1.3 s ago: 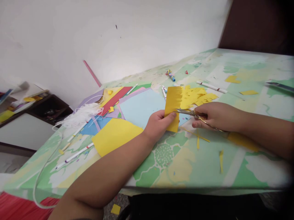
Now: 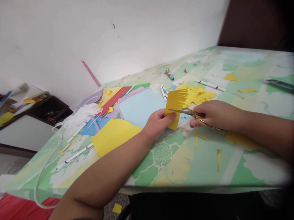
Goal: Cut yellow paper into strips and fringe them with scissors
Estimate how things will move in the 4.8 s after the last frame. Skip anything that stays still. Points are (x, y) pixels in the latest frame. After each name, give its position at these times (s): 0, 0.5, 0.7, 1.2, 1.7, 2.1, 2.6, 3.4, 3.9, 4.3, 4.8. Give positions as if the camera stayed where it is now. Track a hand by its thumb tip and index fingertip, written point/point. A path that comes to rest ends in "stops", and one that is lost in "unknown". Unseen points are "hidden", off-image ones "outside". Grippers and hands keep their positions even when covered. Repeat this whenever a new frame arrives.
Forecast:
fringed yellow paper strip: (175, 108) (176, 108) (176, 108) (167, 107) (174, 106) (174, 107) (173, 107) (172, 106) (175, 107) (173, 106) (173, 105)
left hand: (177, 113)/(177, 116) (177, 113)/(176, 118) (177, 113)/(176, 118) (172, 108)/(171, 112) (176, 111)/(176, 115) (177, 113)/(176, 118) (177, 114)/(176, 117) (174, 111)/(173, 116) stops

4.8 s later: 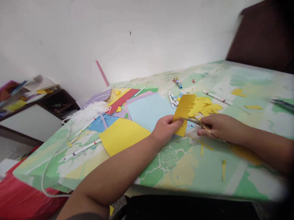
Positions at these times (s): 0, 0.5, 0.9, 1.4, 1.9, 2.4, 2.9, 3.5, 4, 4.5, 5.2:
fringed yellow paper strip: (183, 114) (184, 112) (183, 111) (178, 121) (183, 112) (182, 110) (183, 111) (185, 114) (185, 112) (184, 113) (182, 111)

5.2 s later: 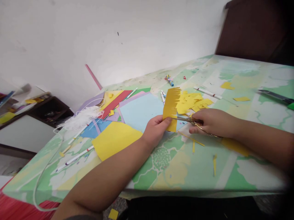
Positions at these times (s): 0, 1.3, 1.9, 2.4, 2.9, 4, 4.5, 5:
fringed yellow paper strip: (171, 109) (174, 110) (173, 110) (173, 109) (174, 122) (176, 120) (174, 120) (175, 115)
left hand: (172, 118)/(174, 121) (176, 119)/(176, 126) (177, 120)/(176, 125) (175, 118)/(175, 124) (176, 119)/(176, 126) unknown

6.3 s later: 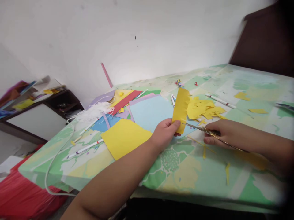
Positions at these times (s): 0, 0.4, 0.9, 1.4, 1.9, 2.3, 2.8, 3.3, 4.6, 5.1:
fringed yellow paper strip: (181, 110) (186, 111) (185, 124) (183, 126) (185, 114) (181, 119) (179, 116) (182, 116) (183, 126) (184, 127)
left hand: (182, 120)/(181, 128) (186, 124)/(184, 131) (186, 125)/(183, 133) (186, 126)/(184, 134) (187, 128)/(185, 132) (185, 127)/(185, 132) (184, 127)/(184, 131) (189, 128)/(186, 134) (187, 130)/(186, 134) (187, 130)/(186, 135)

